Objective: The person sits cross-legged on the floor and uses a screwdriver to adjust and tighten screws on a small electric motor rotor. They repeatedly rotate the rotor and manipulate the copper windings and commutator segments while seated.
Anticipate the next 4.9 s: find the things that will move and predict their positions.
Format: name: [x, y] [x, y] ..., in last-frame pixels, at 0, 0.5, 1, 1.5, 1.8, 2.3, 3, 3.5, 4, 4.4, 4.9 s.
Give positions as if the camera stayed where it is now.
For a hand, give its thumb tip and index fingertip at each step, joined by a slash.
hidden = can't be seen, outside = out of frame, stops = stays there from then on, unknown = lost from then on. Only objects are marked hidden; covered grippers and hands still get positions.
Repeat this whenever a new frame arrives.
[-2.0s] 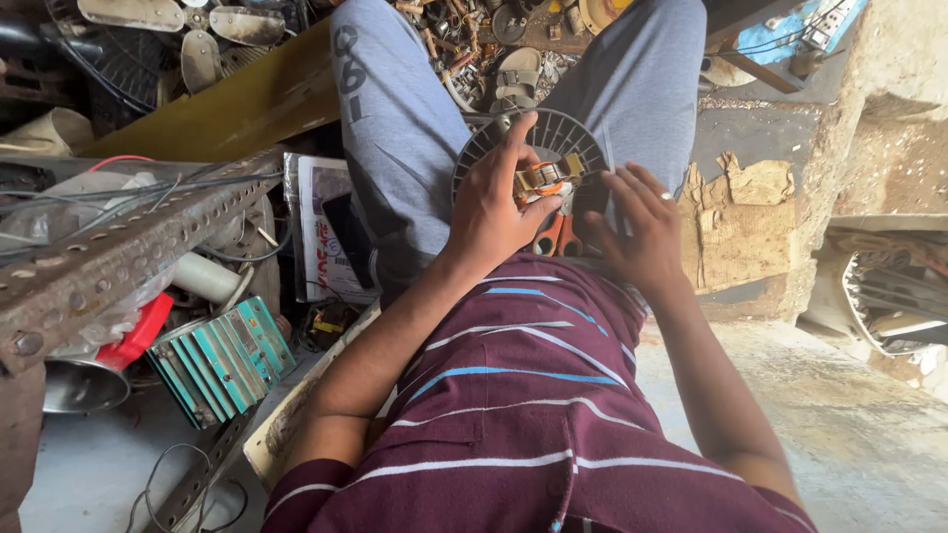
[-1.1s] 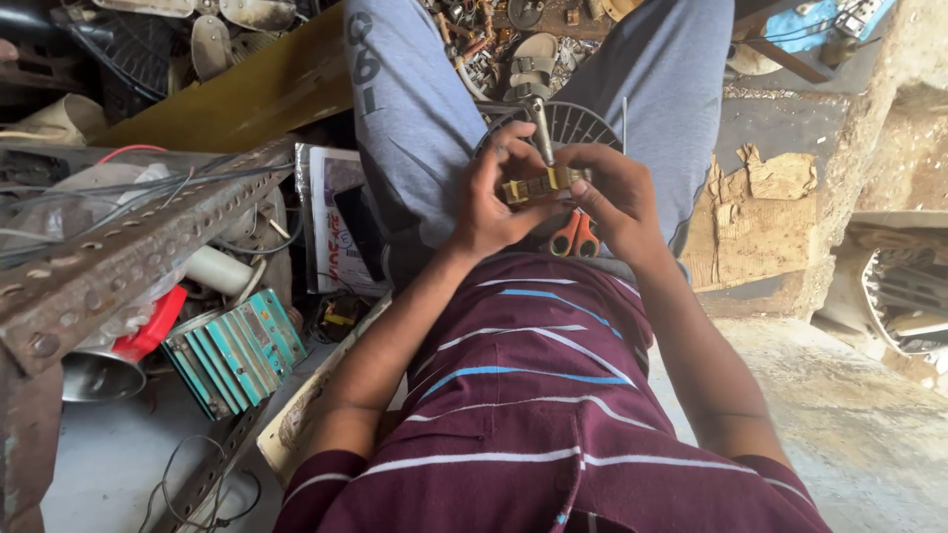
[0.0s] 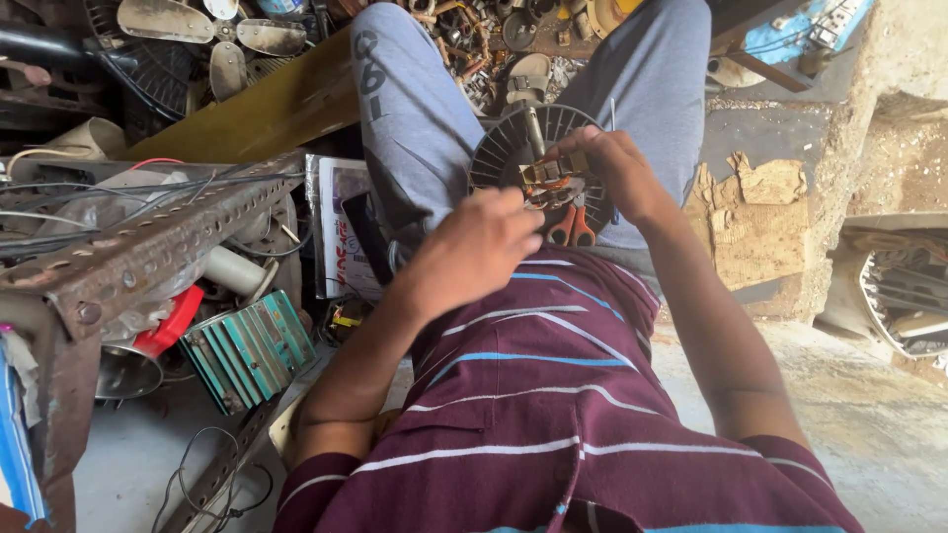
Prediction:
small electric motor with copper windings: [550, 176] [566, 165] [550, 175] [553, 169] [544, 174] [554, 177] stops
left hand: [538, 242]/[535, 230] [550, 196]/[548, 191] [531, 112]/[512, 109] [534, 238]/[526, 237] [561, 105]/[545, 106] [550, 230]/[548, 221] [541, 117]/[527, 111] [542, 248]/[538, 240] [561, 117]/[546, 106] [547, 232]/[543, 225] [571, 124]/[552, 117]
right hand: [591, 132]/[555, 157] [555, 209]/[562, 201] [599, 116]/[555, 144] [553, 231]/[550, 209] [564, 197]/[570, 190] [588, 133]/[577, 129] [596, 152]/[571, 159] [558, 232]/[548, 212] [590, 160]/[586, 140] [574, 137]/[561, 147] [561, 208]/[565, 201]

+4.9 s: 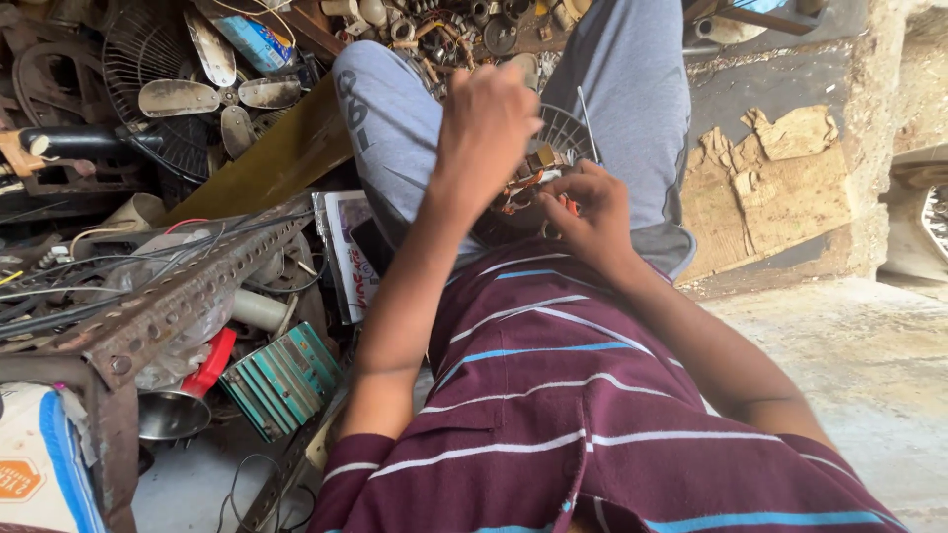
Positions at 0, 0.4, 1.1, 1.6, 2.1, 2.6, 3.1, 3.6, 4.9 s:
left hand: [538, 120]/[519, 116] [484, 153]/[468, 157] [538, 137]/[530, 147] [502, 130]/[482, 134] [524, 217]/[523, 223] [500, 116]/[487, 114] [524, 235]/[516, 237] [513, 252]/[505, 265] [509, 214]/[509, 213]
right hand: [546, 202]/[549, 194] [540, 124]/[525, 153] [543, 192]/[543, 187] [544, 111]/[530, 146] [544, 218]/[540, 205] [549, 130]/[534, 147] [542, 231]/[531, 218] [529, 241]/[517, 210] [538, 204]/[532, 183]

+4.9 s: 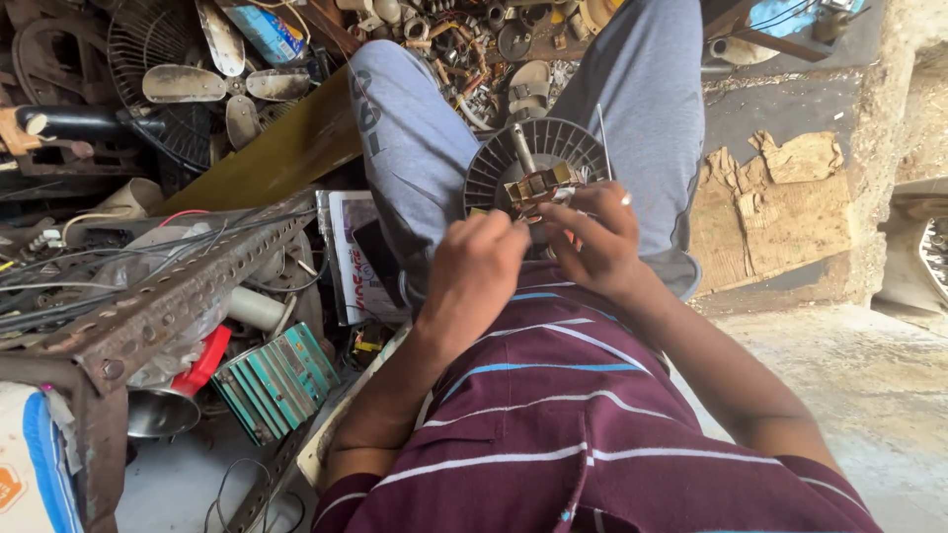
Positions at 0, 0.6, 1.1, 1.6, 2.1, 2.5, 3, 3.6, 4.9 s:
small electric motor with copper windings: [538, 188] [539, 192] [540, 199] [545, 194] [565, 197] [540, 202] [547, 185] [544, 194] [542, 204]
left hand: [521, 236]/[521, 235] [525, 273]/[517, 277] [552, 136]/[548, 139] [529, 245]/[522, 234] [546, 210]/[542, 217] [519, 143]/[504, 140] [543, 267]/[537, 265] [534, 138]/[519, 131] [551, 152]/[541, 149]
right hand: [550, 227]/[546, 207] [540, 256]/[523, 228] [565, 214]/[565, 213] [560, 143]/[548, 159] [563, 231]/[564, 219] [566, 165]/[551, 171] [558, 248]/[539, 223] [570, 208]/[580, 205] [556, 227]/[562, 219]

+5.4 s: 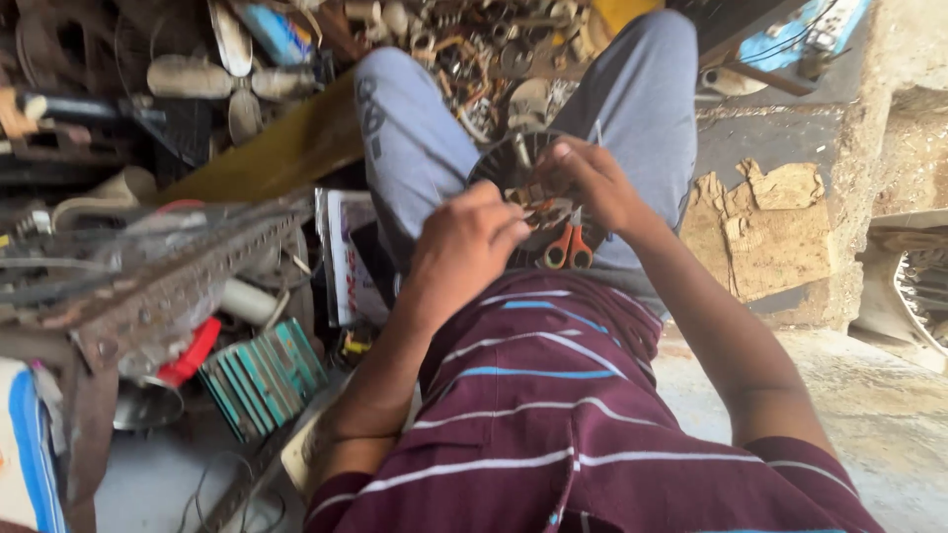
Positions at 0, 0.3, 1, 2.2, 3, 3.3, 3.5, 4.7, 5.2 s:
small electric motor with copper windings: [538, 203] [538, 188] [533, 208] [534, 207] [534, 203] [540, 212] [540, 210] [531, 203] [558, 195]
left hand: [526, 231]/[518, 222] [530, 263]/[526, 261] [511, 158]/[498, 161] [505, 159]/[491, 161] [535, 130]/[523, 125] [515, 180]/[496, 185] [535, 259]/[535, 243] [537, 254]/[535, 236] [542, 210]/[542, 210]
right hand: [558, 147]/[537, 174] [543, 241]/[529, 226] [554, 138]/[541, 164] [555, 145]/[539, 173] [560, 209]/[567, 199] [562, 148]/[546, 173] [555, 170]/[550, 169] [533, 174]/[532, 169] [552, 232]/[557, 219]

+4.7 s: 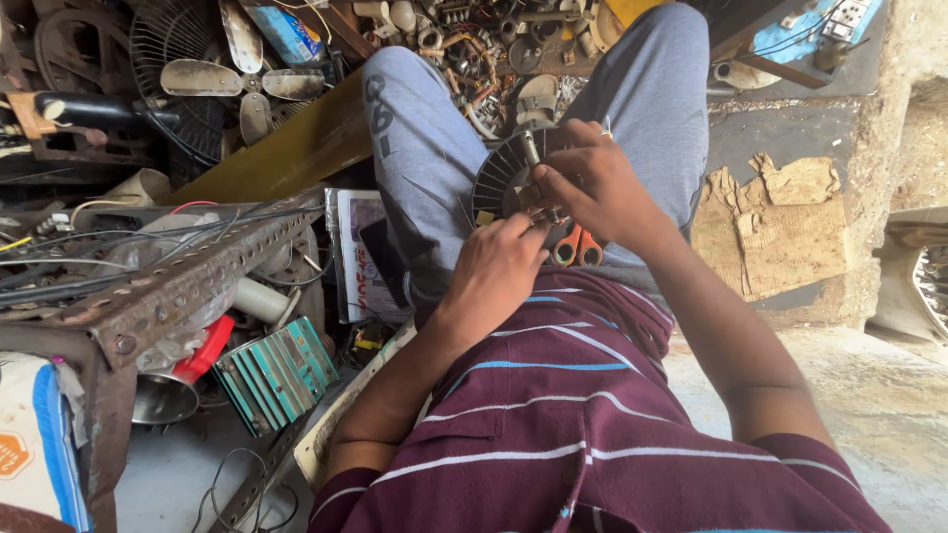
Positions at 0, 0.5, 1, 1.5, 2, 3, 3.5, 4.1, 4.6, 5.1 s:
small electric motor with copper windings: [539, 201] [567, 194] [544, 205] [547, 195] [544, 202] [539, 201] [554, 197] [544, 203] [542, 201] [521, 182]
left hand: [545, 253]/[543, 234] [550, 209]/[550, 209] [520, 141]/[507, 142] [537, 261]/[533, 259] [552, 145]/[538, 138] [532, 246]/[528, 251] [551, 244]/[540, 254] [529, 142]/[515, 139] [524, 126]/[505, 128] [502, 214]/[500, 212]
right hand: [541, 173]/[541, 168] [560, 231]/[565, 219] [566, 156]/[547, 176] [557, 253]/[543, 231] [577, 212]/[573, 215] [557, 213]/[550, 185] [556, 257]/[556, 239] [579, 170]/[565, 174] [580, 158]/[553, 178] [545, 147]/[532, 177]

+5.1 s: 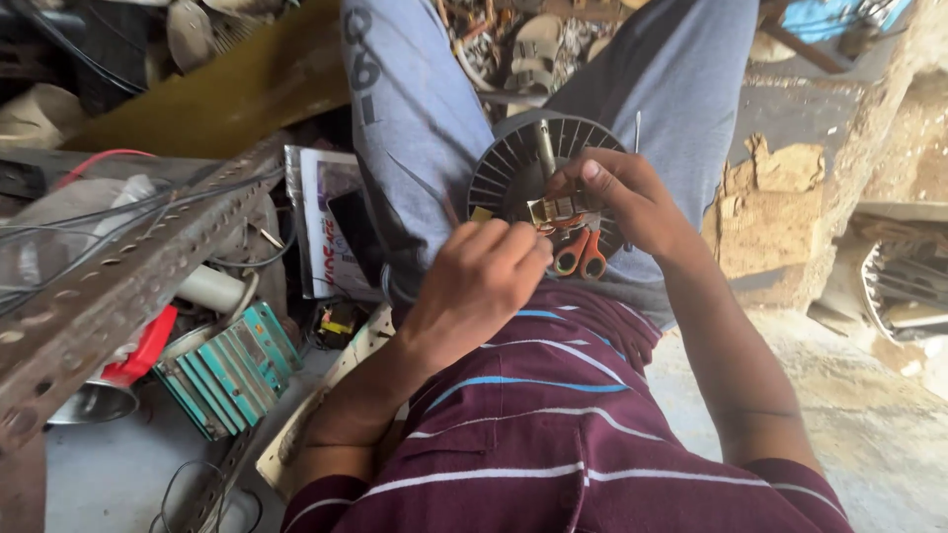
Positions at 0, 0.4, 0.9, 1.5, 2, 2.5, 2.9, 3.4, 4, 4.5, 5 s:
small electric motor with copper windings: [558, 209] [562, 190] [594, 215] [569, 227] [561, 230] [578, 259] [574, 268] [559, 265] [577, 298] stops
left hand: [539, 253]/[537, 249] [521, 264]/[510, 268] [613, 147]/[604, 149] [556, 275]/[550, 272] [533, 303]/[523, 315] [603, 227]/[590, 223] [564, 210]/[551, 206] [545, 323]/[537, 310] [565, 334]/[557, 326] [572, 346]/[560, 343] [572, 347]/[559, 346]
right hand: [589, 168]/[563, 192] [568, 238]/[568, 215] [603, 232]/[610, 236] [587, 186]/[567, 207] [555, 284]/[538, 260] [594, 278]/[588, 283] [623, 238]/[594, 239] [592, 268]/[584, 234] [580, 309]/[589, 304] [576, 304]/[581, 296] [580, 297]/[586, 292]

